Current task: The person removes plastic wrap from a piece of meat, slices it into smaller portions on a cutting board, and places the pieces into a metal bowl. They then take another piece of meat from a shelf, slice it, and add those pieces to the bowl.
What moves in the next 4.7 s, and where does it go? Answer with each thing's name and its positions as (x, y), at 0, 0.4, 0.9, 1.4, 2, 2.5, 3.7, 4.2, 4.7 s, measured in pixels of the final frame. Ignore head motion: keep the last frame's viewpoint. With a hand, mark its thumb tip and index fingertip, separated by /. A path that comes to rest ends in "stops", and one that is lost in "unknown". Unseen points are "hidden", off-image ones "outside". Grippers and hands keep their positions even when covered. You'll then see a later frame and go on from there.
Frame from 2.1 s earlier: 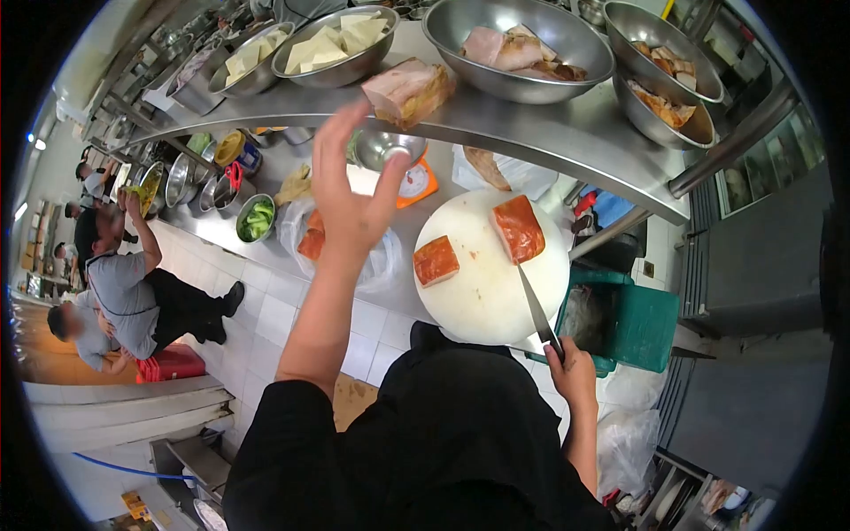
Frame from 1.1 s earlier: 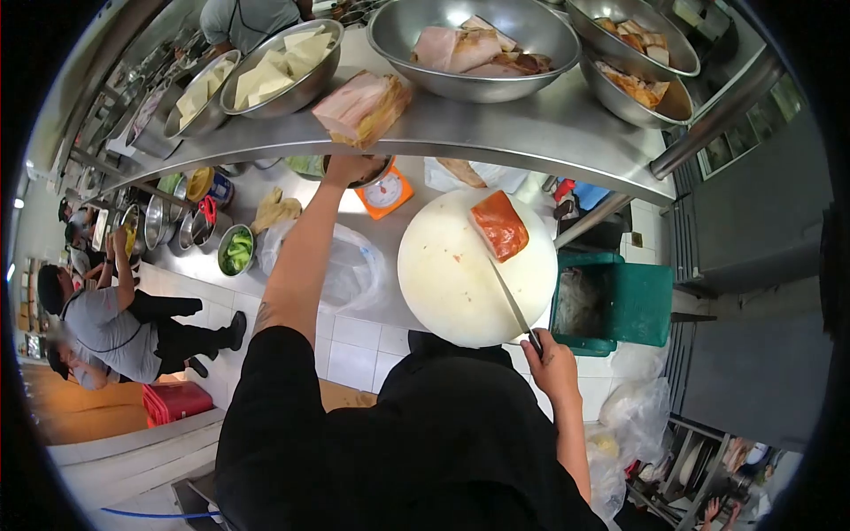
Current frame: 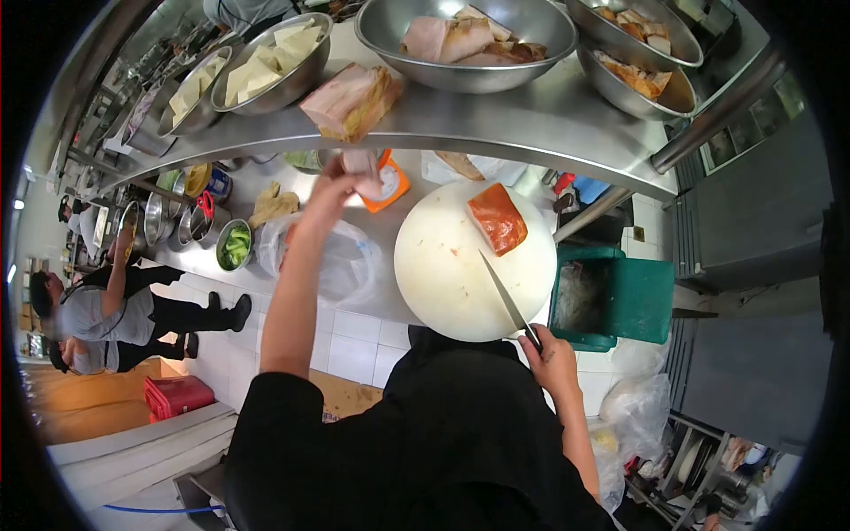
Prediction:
chef's knife with black handle: (509, 300) (486, 289) (480, 299) (481, 309) (475, 301) (452, 277) (512, 290) (512, 288) (493, 307)
small pork belly block: (361, 166) (441, 270) (437, 272) (437, 273) (437, 271) (436, 273) hidden (360, 159) (353, 159)
left hand: (359, 175)/(356, 155) (435, 289)/(438, 257) (444, 274)/(422, 255) (441, 276)/(424, 258) (445, 276)/(428, 258) (442, 278)/(427, 261) (367, 153)/(362, 149) (371, 140)/(364, 112) (351, 149)/(354, 139)
right hand: (523, 338)/(530, 330) (502, 320)/(508, 311) (503, 338)/(511, 330) (505, 354)/(511, 339) (491, 337)/(501, 335) (468, 311)/(478, 312) (517, 326)/(526, 316) (517, 326)/(526, 316) (509, 335)/(517, 323)

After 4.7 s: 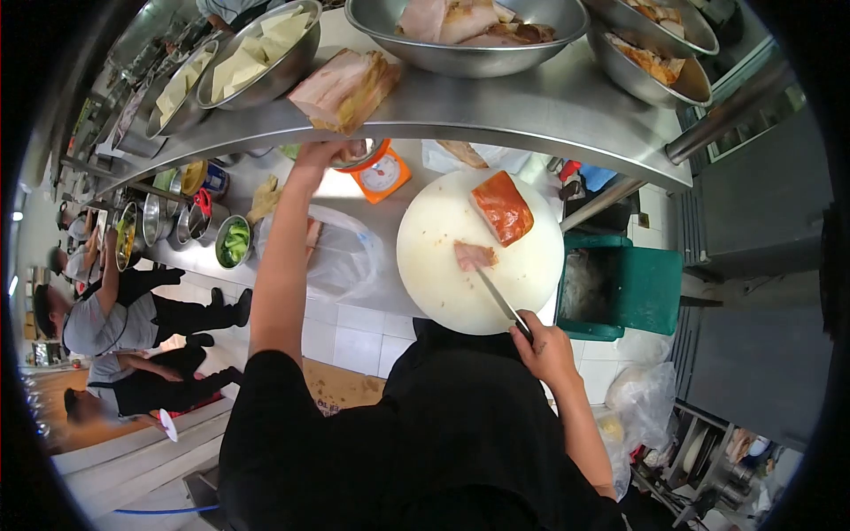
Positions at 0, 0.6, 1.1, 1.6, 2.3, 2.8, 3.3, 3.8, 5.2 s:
chef's knife with black handle: (499, 300) (480, 283) (490, 314) (486, 311) (457, 271) (477, 287) (489, 280) stops
small pork belly block: (351, 150) (446, 277) (441, 275) (440, 275) (444, 276) (427, 272) (355, 152) (358, 153) (320, 268)
left hand: (349, 139)/(351, 129) (446, 309)/(449, 271) (446, 276)/(424, 257) (440, 274)/(424, 258) (445, 276)/(427, 257) (432, 276)/(414, 250) (364, 139)/(359, 124) (375, 128)/(369, 108) (323, 259)/(302, 276)
right hand: (516, 329)/(524, 316) (500, 319)/(508, 313) (512, 356)/(521, 345) (508, 358)/(517, 356) (476, 310)/(484, 308) (497, 316)/(506, 310) (504, 312)/(516, 311) stops

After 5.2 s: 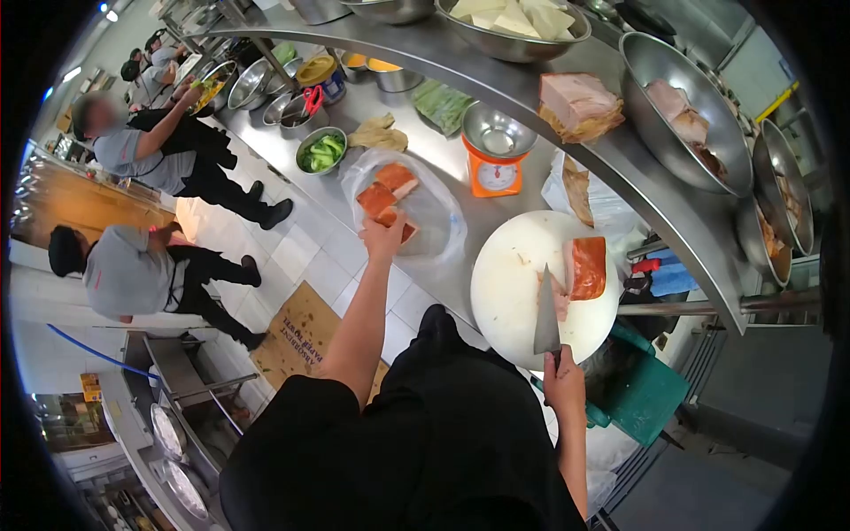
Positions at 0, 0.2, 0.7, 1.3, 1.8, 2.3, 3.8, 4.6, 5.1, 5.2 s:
chef's knife with black handle: (547, 323) (548, 321) (595, 339) (588, 353) (572, 345) (576, 354) (587, 336) (575, 329) (569, 351) (569, 357)
larger pork belly slab with orange skin: (586, 268) (586, 268) (586, 268) (586, 268) (586, 268) (586, 268) (548, 269) (540, 303) (542, 312) (543, 313)
thin pink pork slices: (559, 300) (559, 300) (559, 300) (558, 299) (643, 218) (683, 124) stops
left hand: (402, 217)/(371, 220) (411, 230)/(378, 215) (516, 289)/(522, 263) (552, 315)/(558, 295) (670, 273)/(674, 208) (700, 290)/(715, 271) (542, 295)/(561, 257) (536, 324)/(545, 287) (543, 325)/(541, 308) (543, 326)/(541, 309)
right hand: (548, 355)/(554, 355) (547, 357)/(553, 358) (579, 381)/(582, 374) (575, 388)/(577, 384) (566, 382)/(575, 374) (567, 385)/(575, 378) (580, 368)/(588, 358) (572, 365)/(584, 349) (569, 405)/(581, 390) (570, 411)/(582, 396)

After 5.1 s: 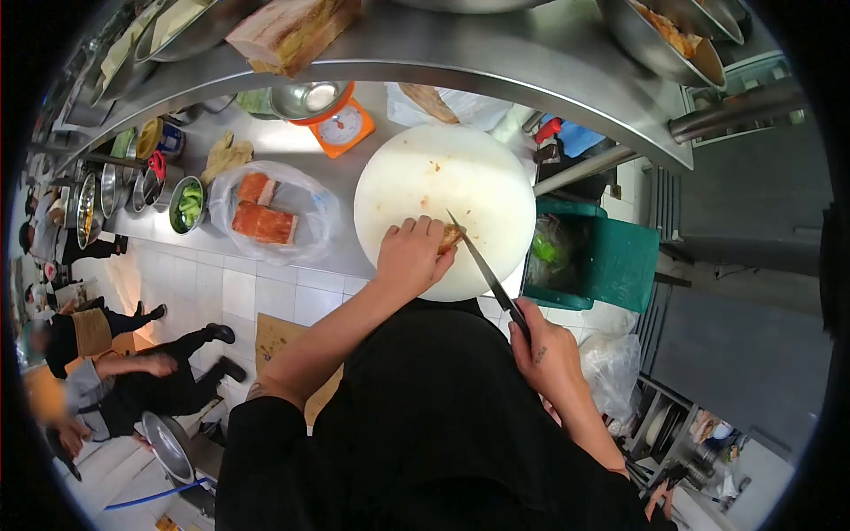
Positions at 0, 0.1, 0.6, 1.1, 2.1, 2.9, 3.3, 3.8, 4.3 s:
chef's knife with black handle: (485, 269) (488, 276) (474, 253) (480, 265) (528, 236) (515, 233) (511, 231) stops
larger pork belly slab with orange skin: (441, 239) (442, 240) (445, 235) (443, 237) (411, 212) (416, 214) (396, 185) (416, 164) (399, 187)
browned pork edge offcut: hidden hidden hidden (463, 228) (495, 231) hidden hidden hidden hidden
left hand: (449, 252)/(437, 237) (450, 252)/(437, 237) (448, 248)/(435, 235) (449, 248)/(438, 234) (488, 254)/(509, 211) (414, 250)/(417, 193) (375, 191)/(361, 167) (426, 179)/(406, 135) (413, 190)/(392, 154)
right hand: (515, 327)/(520, 304) (518, 333)/(524, 311) (500, 301)/(511, 292) (500, 306)/(509, 298) (529, 272)/(539, 271) (519, 277)/(529, 266) (518, 272)/(526, 261) (521, 265)/(529, 254) (516, 267)/(523, 250)

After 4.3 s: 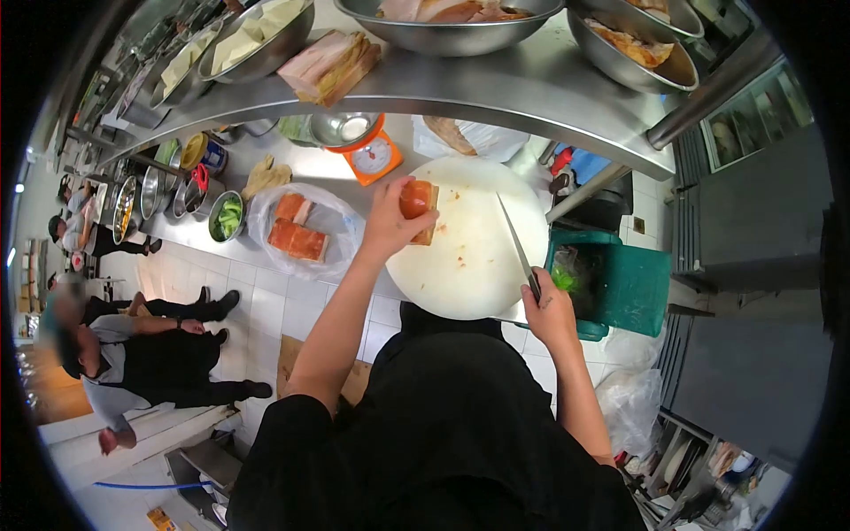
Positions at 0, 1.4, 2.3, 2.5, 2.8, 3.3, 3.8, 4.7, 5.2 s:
chef's knife with black handle: (519, 248) (455, 233) (442, 227) (435, 221) (448, 238) (441, 219) (458, 247) (449, 231) (450, 203)
larger pork belly slab with orange skin: (418, 208) (422, 234) (417, 238) (417, 239) (416, 236) (419, 235) (419, 234) stops
left hand: (433, 214)/(415, 180) (422, 235)/(424, 222) (425, 240)/(425, 224) (425, 241)/(426, 225) (425, 239)/(425, 225) (426, 241)/(425, 227) (426, 239)/(427, 225) (430, 252)/(425, 237) (428, 256)/(424, 240)
right hand: (526, 287)/(534, 271) (482, 265)/(487, 243) (460, 246)/(473, 246) (451, 241)/(465, 240) (465, 261)/(478, 258) (456, 240)/(472, 241) (478, 273)/(494, 275) (468, 264)/(481, 262) (468, 250)/(478, 234)

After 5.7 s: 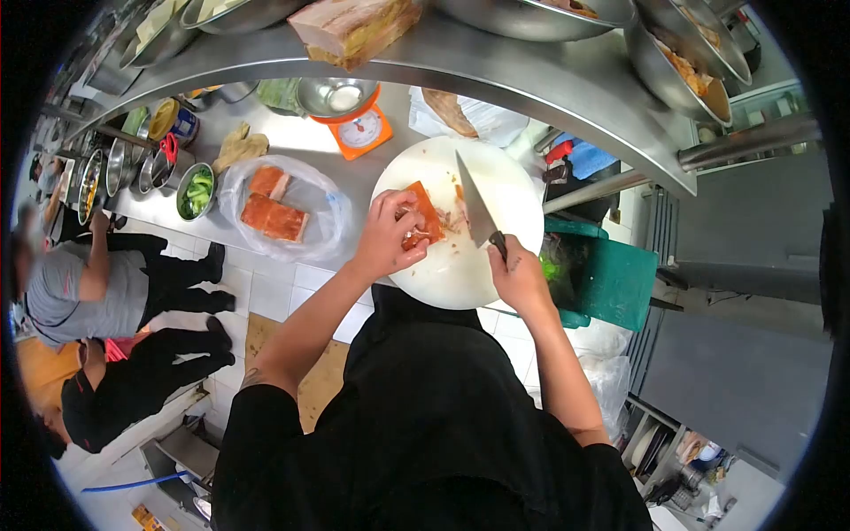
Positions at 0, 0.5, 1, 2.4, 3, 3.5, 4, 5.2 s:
chef's knife with black handle: (478, 212) (448, 211) (514, 249) (640, 153) (512, 227) (492, 240) (458, 226) (430, 218)
thin pork trimming strips: (461, 202) (463, 200) (470, 224) outside hidden hidden hidden hidden
left hand: (420, 243)/(417, 227) (419, 242)/(416, 227) (464, 226)/(454, 206) outside (451, 225)/(418, 173) (426, 237)/(435, 179) (410, 237)/(412, 219) (417, 243)/(423, 227)
right hand: (488, 248)/(497, 246) (469, 238)/(479, 239) (531, 283)/(521, 294) (630, 278)/(618, 240) (518, 273)/(526, 262) (507, 282)/(510, 270) (483, 272)/(491, 249) (455, 253)/(469, 255)

